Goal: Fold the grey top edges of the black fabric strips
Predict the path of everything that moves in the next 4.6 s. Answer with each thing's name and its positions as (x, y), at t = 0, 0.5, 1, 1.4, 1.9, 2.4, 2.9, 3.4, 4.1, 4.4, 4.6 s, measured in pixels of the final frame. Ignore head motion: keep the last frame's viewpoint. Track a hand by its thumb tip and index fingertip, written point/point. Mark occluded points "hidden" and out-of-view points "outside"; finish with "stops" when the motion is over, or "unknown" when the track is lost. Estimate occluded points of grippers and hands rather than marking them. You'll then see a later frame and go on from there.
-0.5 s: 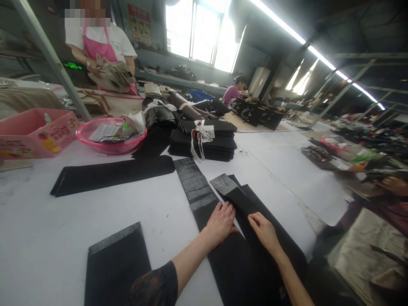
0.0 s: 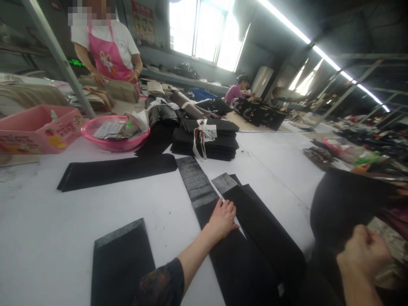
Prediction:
black fabric strip with grey edge: (344, 229) (249, 264) (168, 305) outside outside outside (116, 304) (119, 300) (121, 288) (120, 286) (121, 283)
left hand: (241, 226)/(237, 208) (226, 263)/(229, 245) (125, 276)/(148, 253) (80, 290)/(110, 262) outside (88, 276)/(89, 287) (88, 264)/(85, 269) (93, 253)/(87, 275) (96, 248)/(89, 270) stops
right hand: (355, 223)/(350, 221) (219, 290)/(213, 269) outside unknown

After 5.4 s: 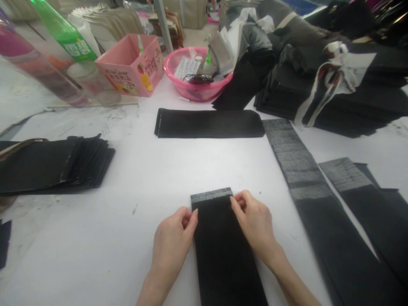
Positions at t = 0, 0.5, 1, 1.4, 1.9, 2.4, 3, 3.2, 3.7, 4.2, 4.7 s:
black fabric strip with grey edge: (225, 253) (224, 253) (224, 254) (225, 255) (225, 255) (225, 256) (228, 265) (229, 270) (230, 281) (230, 285) (229, 285)
left hand: (198, 211)/(191, 229) (198, 212)/(192, 229) (197, 212)/(192, 228) (198, 211)/(192, 228) (198, 212)/(191, 228) (197, 212)/(191, 227) (194, 213)/(192, 215) (199, 216)/(202, 207) (202, 219)/(206, 208) (199, 208)/(200, 205) (201, 206)/(206, 197)
right hand: (234, 198)/(236, 204) (233, 198)/(236, 204) (232, 198)/(236, 203) (233, 199)/(236, 204) (233, 199)/(237, 199) (233, 198)/(237, 200) (232, 197)/(235, 200) (233, 198)/(236, 201) (232, 197)/(233, 194) (216, 198)/(215, 193) (216, 198)/(214, 196)

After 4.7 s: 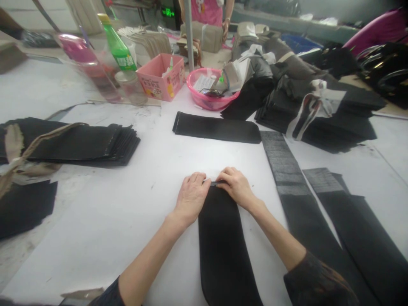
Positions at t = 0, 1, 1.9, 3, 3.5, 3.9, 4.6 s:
black fabric strip with grey edge: (214, 184) (224, 245) (225, 245) (225, 244) (226, 244) (226, 243) (225, 248)
left hand: (206, 187)/(211, 182) (209, 191)/(213, 184) (211, 193)/(216, 184) (213, 192)/(222, 183) (214, 192)/(224, 183) (214, 192)/(224, 183) (203, 189)/(206, 186)
right hand: (218, 184)/(217, 182) (220, 187)/(215, 185) (223, 187)/(219, 185) (231, 185)/(226, 183) (237, 186)/(227, 181) (238, 188)/(227, 183) (217, 188)/(210, 183)

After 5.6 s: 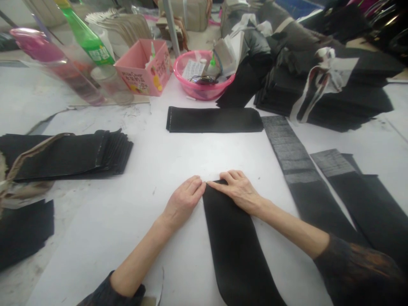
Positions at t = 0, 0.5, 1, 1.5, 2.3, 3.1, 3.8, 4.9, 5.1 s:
black fabric strip with grey edge: (235, 243) (235, 241) (235, 242) (238, 253) (246, 285) outside outside outside outside
black fabric strip with grey edge: (235, 243) (235, 241) (235, 242) (238, 253) (246, 285) outside outside outside outside
left hand: (200, 192)/(206, 185) (201, 192)/(205, 184) (197, 193)/(204, 185) (196, 194)/(202, 188) (216, 215)/(223, 214) (184, 221)/(185, 203) (197, 237)/(191, 242) (161, 228)/(162, 218) (182, 222)/(186, 200)
right hand: (222, 187)/(209, 182) (221, 188)/(212, 182) (235, 186)/(226, 181) (222, 185)/(224, 183) (229, 209)/(230, 216) (245, 217)/(243, 221) (277, 204)/(266, 204) (254, 209)/(249, 211) (244, 211)/(239, 214)

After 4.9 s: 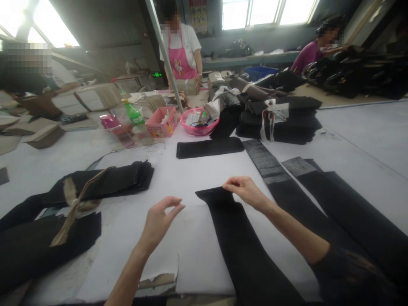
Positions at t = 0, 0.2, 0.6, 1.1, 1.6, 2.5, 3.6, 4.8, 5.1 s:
black fabric strip with grey edge: (242, 251) (240, 251) (244, 251) (243, 244) (238, 239) (223, 201) (204, 150) (214, 148) (214, 148)
black fabric strip with grey edge: (242, 251) (240, 250) (244, 251) (243, 245) (238, 239) (224, 203) (204, 152) hidden hidden
left hand: (180, 205)/(179, 203) (191, 196)/(192, 187) (211, 194)/(214, 196) (184, 194)/(185, 195) (205, 187)/(203, 195) (176, 173)/(179, 174) (176, 149)/(174, 151) (269, 221)/(276, 221) (273, 223)/(281, 223)
right hand: (226, 185)/(227, 190) (222, 187)/(222, 192) (222, 188)/(224, 192) (229, 181)/(229, 185) (223, 192)/(222, 186) (256, 217)/(251, 215) (237, 176)/(232, 171) (299, 217)/(297, 219) (302, 231)/(307, 219)

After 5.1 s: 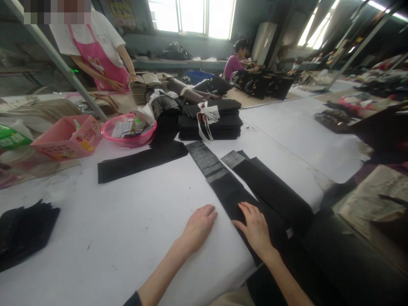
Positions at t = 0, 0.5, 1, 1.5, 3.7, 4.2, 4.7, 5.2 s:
black fabric strip with grey edge: (241, 212) (240, 207) (261, 193) hidden (166, 232) stops
black fabric strip with grey edge: (269, 189) (269, 189) (269, 189) (269, 189) (269, 189) (265, 186) (266, 183) (264, 181)
left hand: (212, 221)/(219, 217) (218, 217)/(224, 209) (227, 201)/(223, 185) (224, 220)/(221, 202) unknown
right hand: (236, 217)/(238, 204) (244, 209)/(240, 207) (268, 192)/(267, 192) unknown

